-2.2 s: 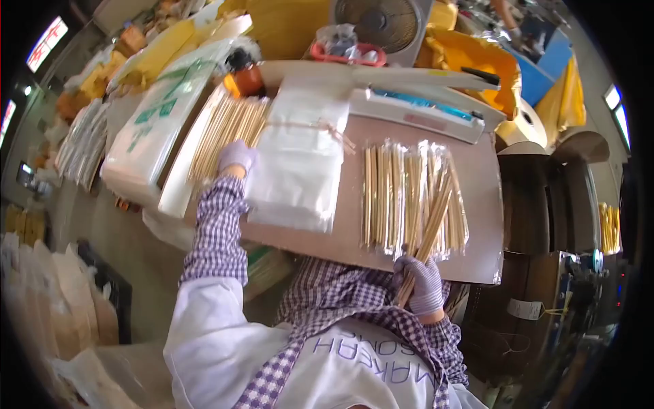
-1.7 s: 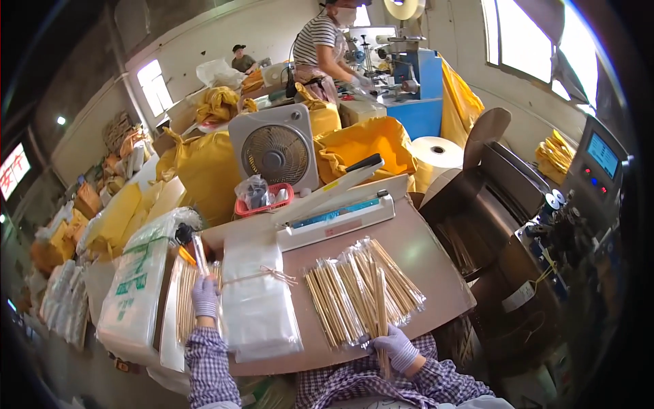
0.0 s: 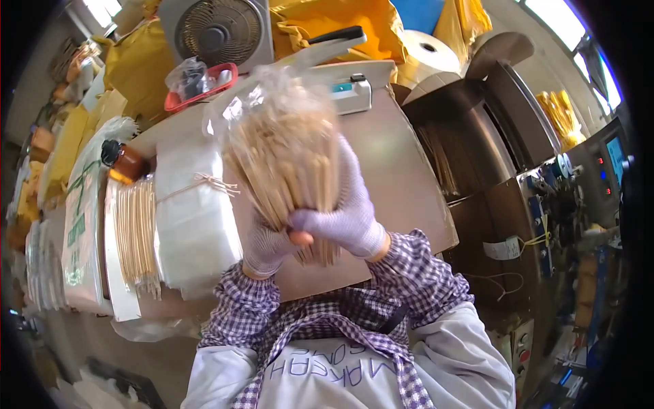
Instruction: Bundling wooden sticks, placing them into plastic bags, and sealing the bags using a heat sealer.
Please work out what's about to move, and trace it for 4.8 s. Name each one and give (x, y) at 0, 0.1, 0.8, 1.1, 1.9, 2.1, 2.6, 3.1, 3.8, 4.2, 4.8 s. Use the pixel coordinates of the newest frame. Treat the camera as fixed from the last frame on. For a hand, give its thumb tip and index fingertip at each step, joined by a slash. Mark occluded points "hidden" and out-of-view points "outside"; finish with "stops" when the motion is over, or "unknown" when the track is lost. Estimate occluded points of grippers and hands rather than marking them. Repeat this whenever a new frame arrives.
bundle of wrapped wooden sticks: (288, 164) (292, 186) (317, 303) (309, 296) (310, 293) (305, 317) (297, 289) (258, 211) stops
clear plastic bag: hidden hidden hidden (204, 229) (213, 245) (210, 234) (289, 277) (256, 215) stops
bundle of wrapped wooden sticks: hidden hidden hidden hidden hidden hidden hidden hidden (427, 116) (379, 234) (325, 326)
left hand: (299, 228)/(284, 179) (300, 266)/(288, 203) (286, 279)/(285, 258) (207, 246)/(198, 244) (159, 268)/(173, 273) (222, 254)/(228, 254) (309, 337)/(310, 331) (312, 279)/(305, 269) (444, 128)/(426, 116) (378, 264)/(384, 229) (275, 280)/(267, 266)
right hand: (293, 218)/(318, 142) (300, 259)/(339, 140) (300, 267)/(294, 267) (284, 258)/(276, 263) (272, 269)/(267, 267) (267, 288)/(256, 287) (331, 336)/(329, 296) (401, 140)/(410, 134) (431, 116)/(423, 99) (386, 250)/(419, 151) (301, 283)/(295, 279)

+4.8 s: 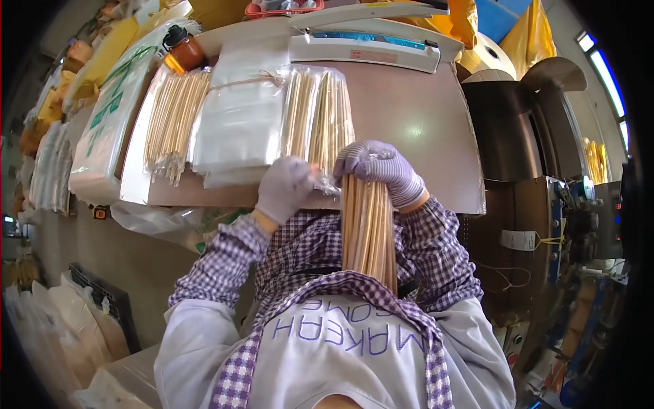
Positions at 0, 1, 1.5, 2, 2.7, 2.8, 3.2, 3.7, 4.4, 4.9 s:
clear plastic bag: (317, 128) (368, 64) (373, 97) (360, 88) (381, 93) (376, 88) (364, 106) stops
small handful of wrapped sticks: hidden hidden hidden hidden hidden hidden hidden (172, 105) (157, 91) (324, 108)
left hand: (316, 180)/(312, 165) (323, 20)/(331, 13) (322, 26)/(329, 30) (359, 135)/(347, 83) (357, 83)/(363, 75) (362, 81)/(365, 69) (238, 84)/(229, 73) (180, 118)/(176, 118) (169, 99)/(173, 98) (305, 127)/(302, 115)
right hand: (360, 168)/(352, 167) (432, 58)/(430, 53) (448, 56)/(440, 55) (429, 22)/(426, 20) (419, 8)/(412, 6) (422, 5)/(416, 5) (435, 133)/(426, 128) (421, 165)/(415, 161) (365, 162)/(358, 151) (329, 164)/(325, 149)

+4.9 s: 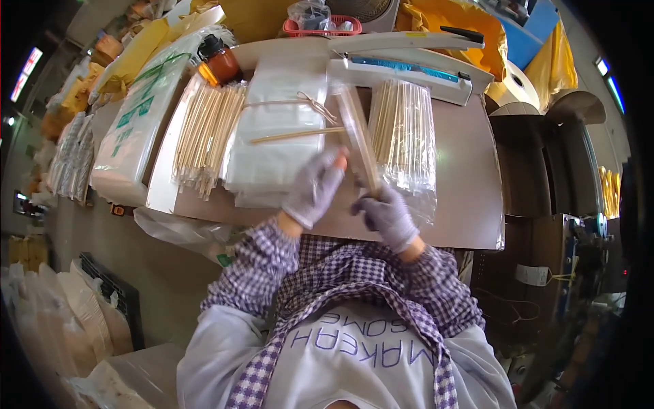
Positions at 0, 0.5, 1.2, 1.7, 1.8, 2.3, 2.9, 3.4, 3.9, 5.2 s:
clear plastic bag: (403, 143) (403, 143) (403, 150) (403, 157) (405, 160) (400, 154) (412, 89) (423, 121) (415, 123) (423, 129)
small handful of wrapped sticks: (359, 141) (436, 149) (408, 233) (413, 227) (413, 230) hidden hidden hidden hidden hidden
single wrapped stick: (296, 135) (387, 182) hidden hidden hidden hidden hidden hidden hidden hidden
left hand: (340, 159)/(337, 146) (391, 197)/(395, 191) (391, 187)/(392, 177) (396, 209)/(400, 197) (401, 222)/(406, 212) (381, 191)/(385, 178) (360, 7)/outside (415, 105)/(415, 97) (401, 78)/(403, 83) (194, 191)/(186, 188)
right hand: (360, 197)/(357, 181) (422, 212)/(415, 195) (425, 270)/(414, 269) (415, 235)/(407, 234) (419, 237)/(410, 240) (441, 202)/(443, 194) (495, 35)/(483, 26) (496, 31)/(509, 27) (473, 15)/(468, 11) (449, 62)/(457, 48)

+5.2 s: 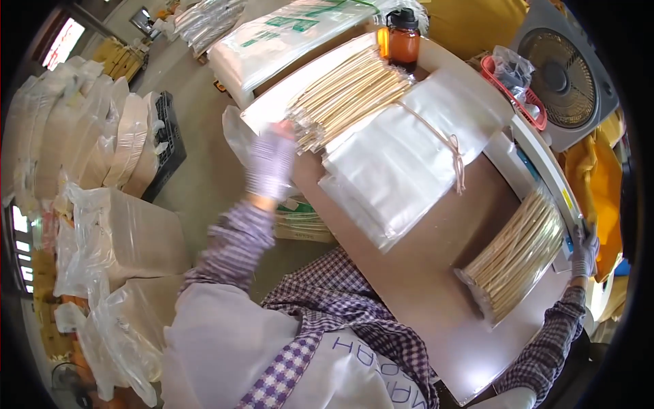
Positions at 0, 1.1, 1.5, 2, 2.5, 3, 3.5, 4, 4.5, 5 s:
clear plastic bag: (513, 256) (405, 257) (291, 180) (269, 225) (255, 193) hidden hidden hidden hidden hidden
white lever heat sealer: (536, 184) (542, 201) stops
large clear plastic sack with green print: (286, 210) (265, 221) (245, 238) (218, 224) (245, 190) (269, 222) stops
bundle of wrapped wooden sticks: hidden hidden hidden hidden hidden hidden (516, 337) (554, 349) (453, 342) (408, 327)
left hand: (298, 142)/(292, 131) (211, 184)/(217, 197) (204, 193)/(219, 198) (192, 206)/(204, 210) (192, 145)/(201, 147) (445, 322)/(465, 314) (526, 325)/(535, 307) (556, 364)/(574, 325) (415, 349)/(464, 320) (425, 286)/(436, 301)
right hand: (579, 228)/(594, 222) (428, 286)/(429, 269) (294, 222)/(296, 211) (286, 223)/(285, 214) (337, 218)/(332, 195) (494, 358)/(523, 362) (526, 341)/(529, 353) (560, 361)/(569, 334) (444, 351)/(505, 336) (466, 316)/(466, 270)

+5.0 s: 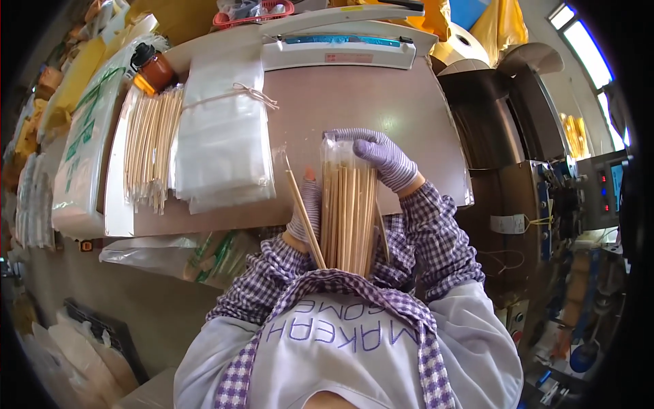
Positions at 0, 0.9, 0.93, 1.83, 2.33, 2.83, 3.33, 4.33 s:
bundle of wrapped wooden sticks: (347, 210) (351, 212) (347, 213) (317, 228) (329, 228) (330, 222) (341, 250) (338, 110)
clear plastic bag: hidden hidden hidden (238, 146) (255, 142) (261, 133) (252, 160) (336, 120)
left hand: (317, 175)/(345, 175) (299, 176)/(291, 168) (272, 167)/(263, 159) (258, 177)/(261, 170) (264, 173)/(260, 161) (286, 174)/(282, 175) (262, 150)/(264, 152) (365, 185)/(363, 178)
right hand: (357, 146)/(329, 133) (340, 172)/(330, 170) (337, 170)/(327, 168) (280, 182)/(276, 182) (291, 176)/(285, 176) (296, 173)/(289, 168) (330, 203)/(323, 205) (420, 153)/(425, 140)

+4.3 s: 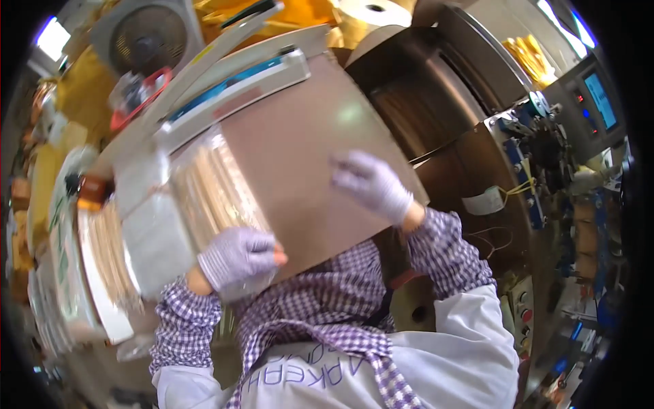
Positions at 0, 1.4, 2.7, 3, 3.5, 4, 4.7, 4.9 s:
white lever heat sealer: (233, 90) (233, 90) (233, 90) (233, 90) (233, 90) (240, 87) (233, 92) (217, 103)
bundle of wrapped wooden sticks: (217, 194) (213, 226) hidden hidden hidden hidden hidden hidden
clear plastic bag: (220, 204) (217, 233) (243, 168) (243, 189) (233, 174) (288, 141) (286, 144) (271, 150)
left hand: (280, 250)/(280, 240) (297, 309)/(274, 268) (170, 161)/(171, 160) (139, 200)/(147, 192) (123, 214)/(103, 165) (247, 132)/(253, 122) (239, 113)/(243, 119) (222, 125)/(228, 131)
right hand: (339, 181)/(343, 160) (305, 236)/(298, 237) (252, 105)/(266, 102) (277, 124)/(262, 116) (238, 63)/(233, 58) (294, 10)/outside (287, 61)/(274, 30) (271, 68)/(254, 40)

